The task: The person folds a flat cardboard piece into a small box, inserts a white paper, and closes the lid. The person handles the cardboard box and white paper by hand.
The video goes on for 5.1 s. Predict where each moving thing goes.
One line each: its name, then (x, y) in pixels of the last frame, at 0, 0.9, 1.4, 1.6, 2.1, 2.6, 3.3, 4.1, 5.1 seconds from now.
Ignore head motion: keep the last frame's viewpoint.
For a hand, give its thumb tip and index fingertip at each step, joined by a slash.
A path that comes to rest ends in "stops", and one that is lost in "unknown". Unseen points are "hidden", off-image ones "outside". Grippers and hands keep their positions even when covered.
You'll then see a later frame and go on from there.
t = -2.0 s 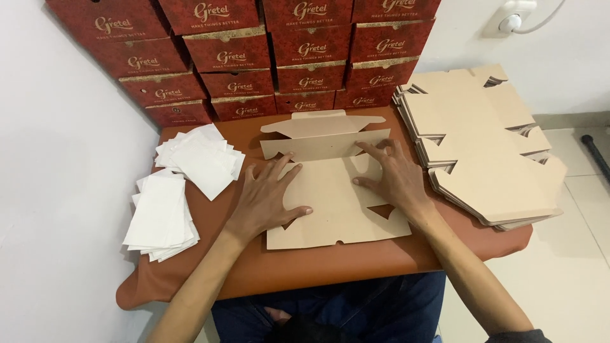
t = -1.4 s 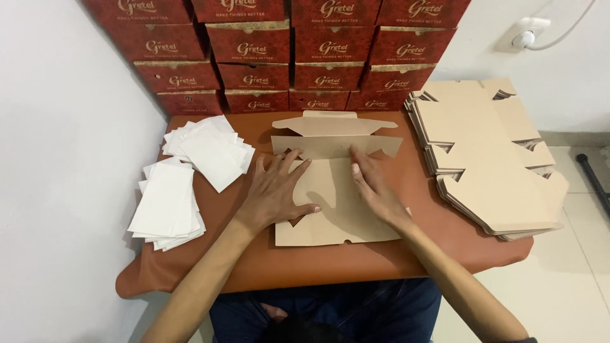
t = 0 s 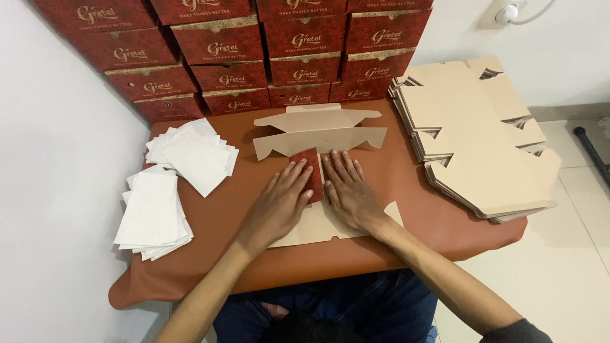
red and tan cardboard box: (321, 177) (325, 175) (316, 184) (318, 178) (351, 162) (349, 158) (343, 153) (347, 153) (348, 152)
left hand: (310, 192)/(311, 169) (304, 203)/(296, 170) (273, 196)/(278, 175) (275, 182)/(278, 166) (308, 140)/(310, 125) (269, 164)/(287, 138) (302, 188)/(304, 183) (312, 176)/(316, 171) (319, 179)/(318, 176)
right hand: (327, 182)/(323, 159) (353, 160)/(346, 146) (378, 137)/(372, 130) (392, 149)/(383, 136) (429, 205)/(422, 177) (422, 183)/(431, 155) (342, 171)/(329, 168) (341, 173)/(330, 170) (339, 174)/(327, 163)

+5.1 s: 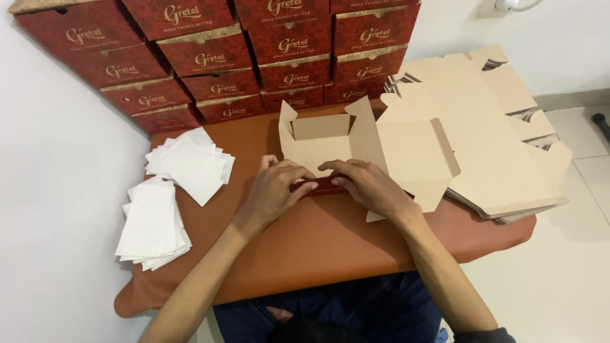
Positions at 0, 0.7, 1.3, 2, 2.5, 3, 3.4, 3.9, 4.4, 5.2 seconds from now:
red and tan cardboard box: (341, 155) (335, 157) (335, 153) (326, 152) (327, 153) (325, 152) (326, 151) (325, 151) (315, 158) (321, 170)
left hand: (313, 184)/(312, 181) (314, 188)/(313, 179) (315, 189)/(315, 179) (315, 191)/(314, 181) (315, 190)/(314, 179) (315, 191)/(313, 179) (315, 189)/(314, 179) (317, 181)/(314, 182) (312, 182)/(307, 185) (277, 158)/(286, 163)
right hand: (333, 179)/(320, 168) (411, 211)/(373, 190) (365, 178)/(369, 171) (348, 182)/(349, 174) (345, 181)/(344, 176) (339, 184)/(340, 177) (338, 189)/(341, 181) (329, 190)/(328, 181) (324, 199)/(329, 192) (311, 211)/(312, 191)

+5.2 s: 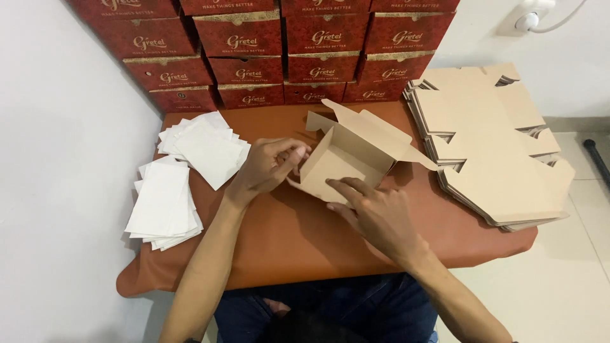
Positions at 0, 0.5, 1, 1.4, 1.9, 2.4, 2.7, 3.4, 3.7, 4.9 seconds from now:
red and tan cardboard box: (345, 164) (348, 169) (331, 170) (327, 156) (329, 152) (328, 147) stops
left hand: (303, 148)/(310, 154) (292, 140)/(296, 142) (305, 176)/(313, 170) (309, 189)/(317, 182) (312, 176)/(317, 171) (320, 182)/(322, 173) (319, 178)/(321, 177) (319, 178)/(319, 178) (322, 178)/(325, 172) (317, 173)/(320, 164)
right hand: (330, 204)/(331, 185) (376, 215)/(375, 222) (383, 176)/(384, 176) (376, 143)/(365, 136) (354, 200)/(353, 184) (360, 166)/(368, 163) (364, 166)/(375, 165) (352, 170)/(353, 163) (350, 171)/(353, 166) (349, 174)/(353, 166)

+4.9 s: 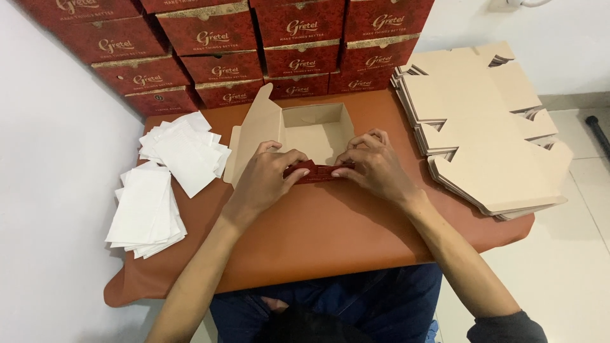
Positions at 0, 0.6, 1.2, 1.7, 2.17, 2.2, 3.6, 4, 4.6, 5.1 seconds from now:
red and tan cardboard box: (309, 143) (309, 143) (308, 143) (306, 149) (325, 162) (326, 159) (324, 154) stops
white paper sheet: (188, 163) (188, 163) (188, 163) (188, 163) (188, 163) (188, 163) (167, 170) (161, 154) (327, 148) (320, 163)
left hand: (303, 172)/(305, 163) (308, 176)/(309, 169) (318, 178)/(320, 172) (323, 182)/(324, 180) (296, 185)/(297, 194) (292, 181)/(297, 189) (171, 146)/(167, 139) (168, 136)/(150, 102) (297, 143)/(301, 126) (266, 121)/(259, 118)
right hand: (337, 171)/(341, 163) (336, 170)/(340, 162) (333, 172)/(339, 163) (340, 170)/(342, 148) (366, 154)/(364, 141) (369, 156)/(366, 143) (204, 172)/(209, 163) (227, 143)/(223, 123) (348, 128)/(348, 118) (369, 92)/(363, 108)

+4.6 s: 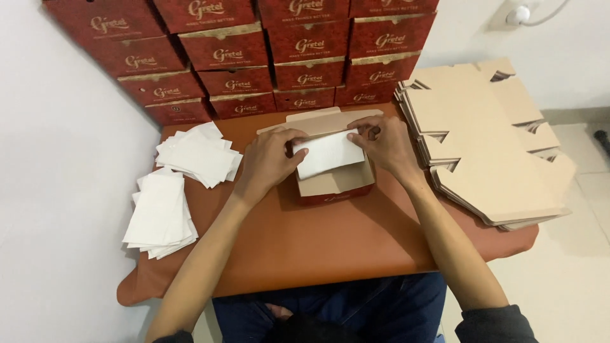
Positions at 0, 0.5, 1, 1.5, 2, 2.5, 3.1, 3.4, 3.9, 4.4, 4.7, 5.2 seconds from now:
red and tan cardboard box: (332, 167) (327, 163) (328, 159) (322, 149) (325, 151) (326, 154) stops
white paper sheet: (329, 154) (321, 167) (321, 167) (321, 167) (321, 167) (321, 167) hidden hidden hidden hidden hidden hidden
left hand: (303, 152)/(307, 136) (274, 131)/(267, 129) (276, 129)/(272, 112) (281, 132)/(283, 112) (283, 148)/(283, 116) (290, 165)/(289, 136) (290, 180)/(288, 150) (283, 184)/(298, 141) (303, 177)/(312, 154) stops
right hand: (351, 139)/(352, 129) (372, 105)/(367, 120) (373, 125)/(384, 91) (369, 133)/(368, 100) (361, 140)/(360, 99) (366, 152)/(351, 114) (359, 170)/(350, 122) (351, 189)/(341, 129) (345, 180)/(341, 131) (346, 176)/(338, 130) (345, 180)/(337, 133) (339, 184)/(333, 135)

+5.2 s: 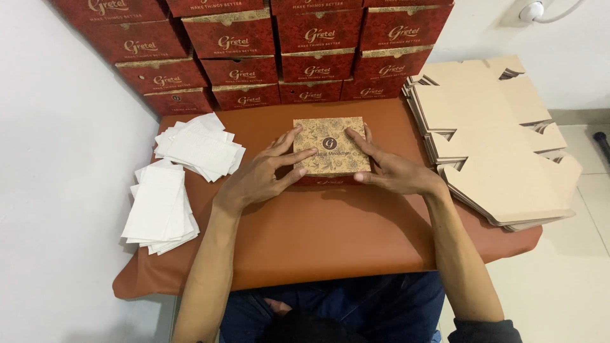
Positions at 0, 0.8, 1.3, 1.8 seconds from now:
left hand: (309, 171)/(319, 152) (309, 171)/(320, 150) (305, 167)/(313, 138) (312, 190)/(312, 136)
right hand: (349, 182)/(343, 131) (349, 157)/(344, 125) (333, 171)/(333, 136) (339, 174)/(339, 132)

